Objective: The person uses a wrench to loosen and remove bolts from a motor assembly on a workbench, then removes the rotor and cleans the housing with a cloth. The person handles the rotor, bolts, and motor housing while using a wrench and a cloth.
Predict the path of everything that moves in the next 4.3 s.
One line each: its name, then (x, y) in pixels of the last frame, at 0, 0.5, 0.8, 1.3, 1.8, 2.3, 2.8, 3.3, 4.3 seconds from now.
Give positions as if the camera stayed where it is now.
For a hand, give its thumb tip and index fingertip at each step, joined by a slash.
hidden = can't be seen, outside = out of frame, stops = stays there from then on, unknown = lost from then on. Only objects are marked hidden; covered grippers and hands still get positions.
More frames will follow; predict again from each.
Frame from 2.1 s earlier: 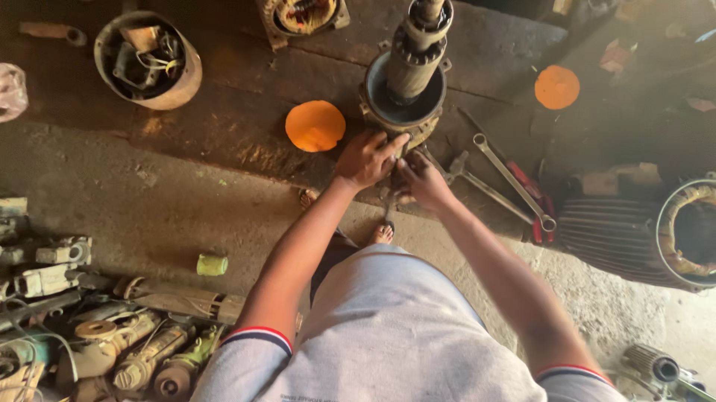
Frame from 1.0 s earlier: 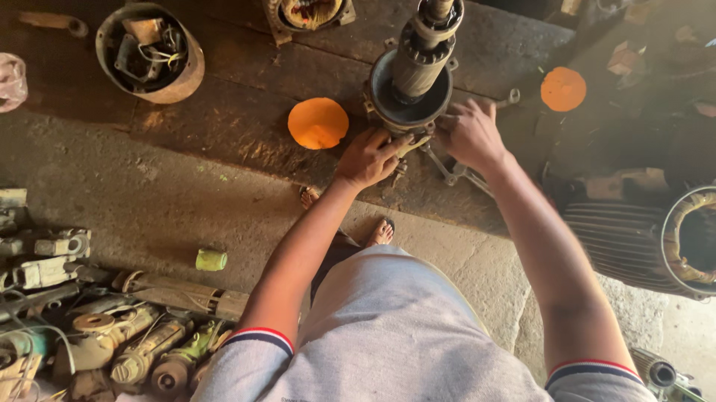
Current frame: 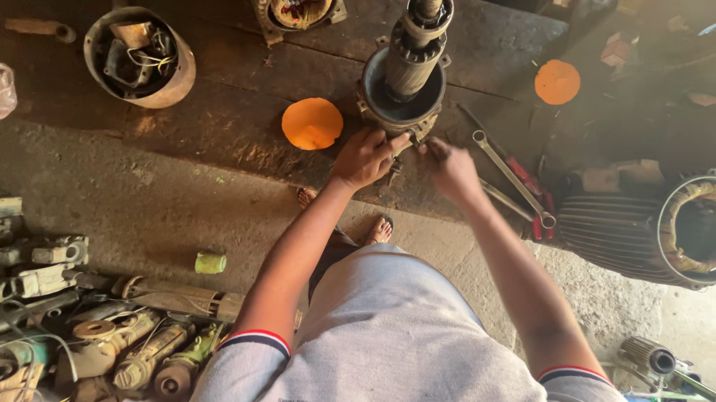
dark ring wrench: (447, 164) (435, 169) (435, 170) (476, 116) (402, 191) (470, 109) (409, 170) (472, 118) (432, 167)
right hand: (421, 145)/(420, 148) (414, 147)/(407, 153) (414, 151)/(415, 153) (431, 126)/(433, 120) (403, 153)/(397, 156) (431, 127)/(430, 117) (410, 159)/(407, 149) (427, 127)/(431, 120) (414, 144)/(410, 147)

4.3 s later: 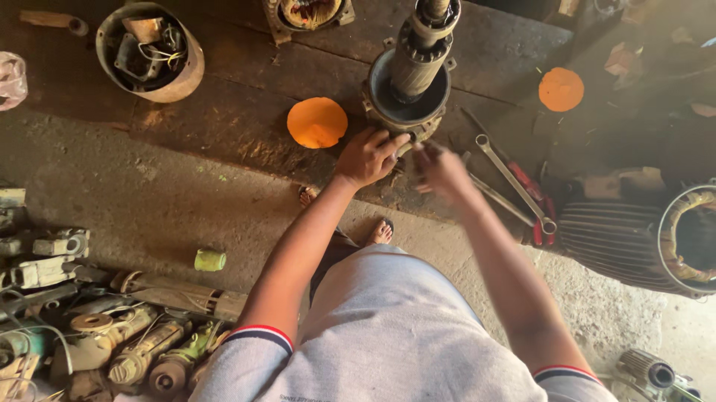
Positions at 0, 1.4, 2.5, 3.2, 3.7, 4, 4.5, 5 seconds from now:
motor rotor and housing assembly: (409, 85) (409, 83) (411, 82) (409, 91) (402, 102) (406, 114) (409, 114) (411, 108)
dark ring wrench: (434, 170) (477, 104) (460, 160) (442, 170) (413, 192) (383, 203) (394, 210) (446, 195)
left hand: (392, 152)/(408, 132) (393, 152)/(410, 134) (391, 153)/(406, 133) (399, 184)/(373, 143) (388, 188)/(360, 155) (381, 194)/(362, 159) (379, 193)/(360, 159) (387, 195)/(365, 149)
right hand: (416, 146)/(411, 149) (430, 121)/(425, 116) (422, 135)/(425, 130) (449, 181)/(455, 189) (413, 206)/(421, 217) (386, 210)/(378, 221) (389, 220)/(383, 226) (446, 193)/(452, 198)

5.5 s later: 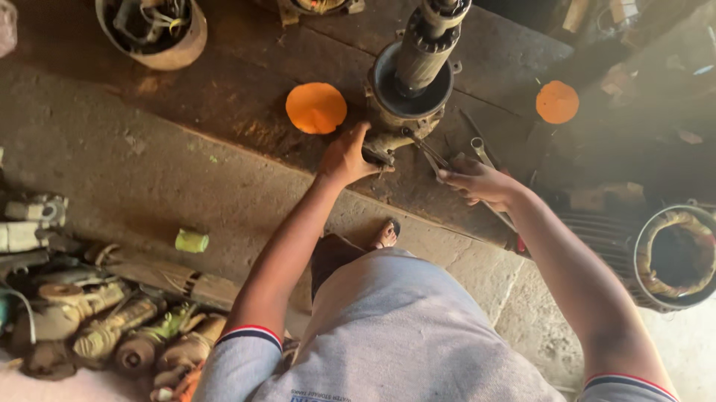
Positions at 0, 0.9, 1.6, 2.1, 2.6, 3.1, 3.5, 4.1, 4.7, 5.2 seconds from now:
motor rotor and housing assembly: (412, 82) (413, 84) (412, 69) (430, 75) (419, 77) (419, 76) (419, 75) (413, 81) stops
dark ring wrench: (443, 162) (451, 169) (475, 147) (474, 154) (460, 149) (483, 124) (476, 129) (446, 145) (472, 110) (369, 134)
left hand: (388, 169)/(367, 120) (401, 173)/(365, 124) (453, 176)/(429, 133) (413, 92)/(390, 58) (437, 83)/outside (429, 78)/(419, 25) (434, 72)/(421, 23) (431, 79)/(400, 21) (429, 80)/(424, 18) (423, 83)/(424, 31)
right hand: (443, 171)/(441, 176) (438, 185)/(443, 186) (470, 146)/(472, 148) (454, 141)/(459, 147) (457, 161)/(463, 161) (468, 133)/(486, 136) (462, 138)/(485, 138) (437, 143)/(450, 143) (446, 119)/(451, 120) (381, 139)/(383, 134)

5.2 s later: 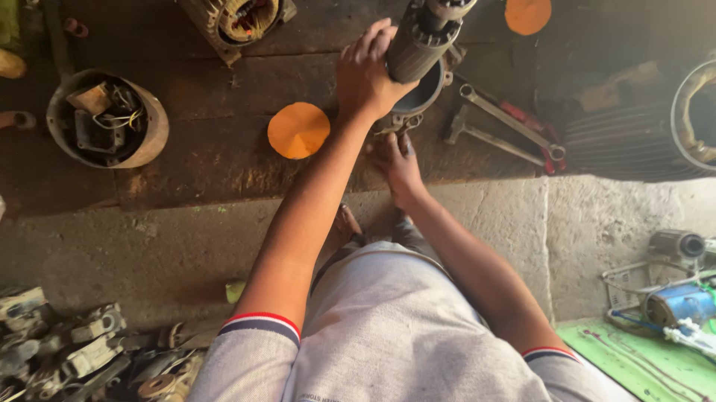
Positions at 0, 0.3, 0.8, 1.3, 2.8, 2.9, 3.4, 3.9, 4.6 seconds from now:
motor rotor and housing assembly: (407, 78) (406, 77) (407, 78) (410, 72) (406, 57) (408, 53) (403, 57) (395, 54) (407, 54)
dark ring wrench: (387, 152) (450, 138) (440, 142) (477, 131) hidden hidden (510, 67) stops
small silver open-end wrench: hidden hidden hidden hidden (447, 53) (454, 44) (490, 95) (505, 73) (456, 95)
left hand: (414, 74)/(395, 26) (412, 72)/(394, 29) (412, 74)/(394, 27) (419, 67)/(398, 19) (422, 54)/(386, 8) (421, 53)/(388, 8) (415, 53)/(376, 3) (405, 50)/(364, 7) (414, 54)/(390, 20)
right hand: (391, 141)/(389, 133) (440, 129)/(440, 136) (429, 120)/(432, 119) (469, 130)/(466, 124) (451, 61)/(462, 47) (455, 59)/(465, 48) (519, 75)/(515, 77) (538, 69)/(535, 58) (436, 95)/(433, 95)

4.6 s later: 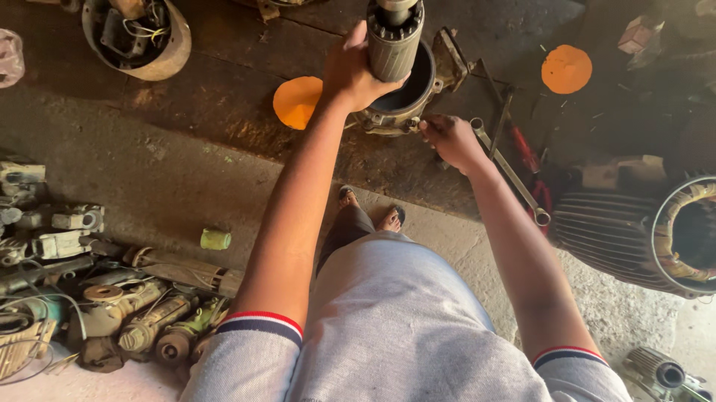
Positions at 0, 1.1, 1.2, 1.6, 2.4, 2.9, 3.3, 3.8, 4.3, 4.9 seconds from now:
small silver open-end wrench: (441, 132) (375, 162) (396, 156) (444, 119) (405, 172) (441, 128) (441, 125) (392, 162) (443, 126) (389, 160)
right hand: (421, 125)/(421, 125) (372, 167)/(373, 164) (408, 143)/(396, 144) (428, 119)/(430, 115) (409, 162)/(403, 166) (427, 126)/(426, 122) (424, 126)/(426, 124) (400, 143)/(392, 142) (426, 123)/(428, 121) (400, 138)/(391, 140)

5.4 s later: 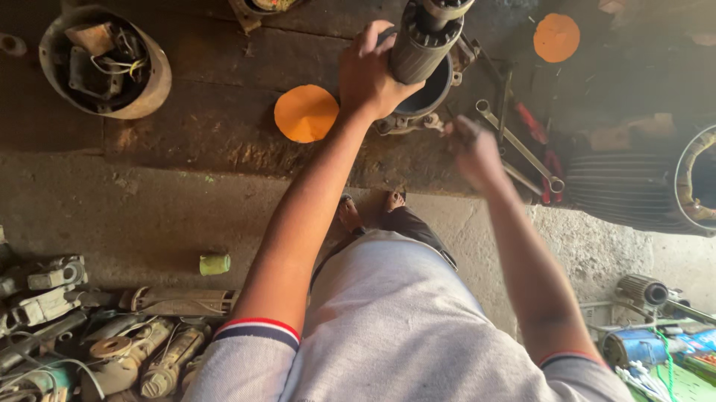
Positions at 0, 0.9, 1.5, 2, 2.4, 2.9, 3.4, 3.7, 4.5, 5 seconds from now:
small silver open-end wrench: (451, 133) (400, 170) (453, 119) (403, 154) (418, 145) (416, 150) (443, 135) (435, 140) (448, 128) (395, 178)
left hand: (420, 78)/(402, 40) (424, 79)/(408, 42) (422, 78)/(405, 49) (417, 77)/(400, 39) (423, 71)/(405, 26) (425, 71)/(403, 18) (423, 73)/(406, 30) (421, 74)/(400, 29) stops
right hand: (452, 137)/(447, 130) (408, 153)/(402, 146) (438, 118)/(435, 114) (410, 132)/(397, 140) (420, 138)/(410, 146) (417, 148)/(409, 146) (443, 131)/(438, 140) (434, 132)/(428, 138) (446, 126)/(443, 132) (399, 168)/(392, 173)

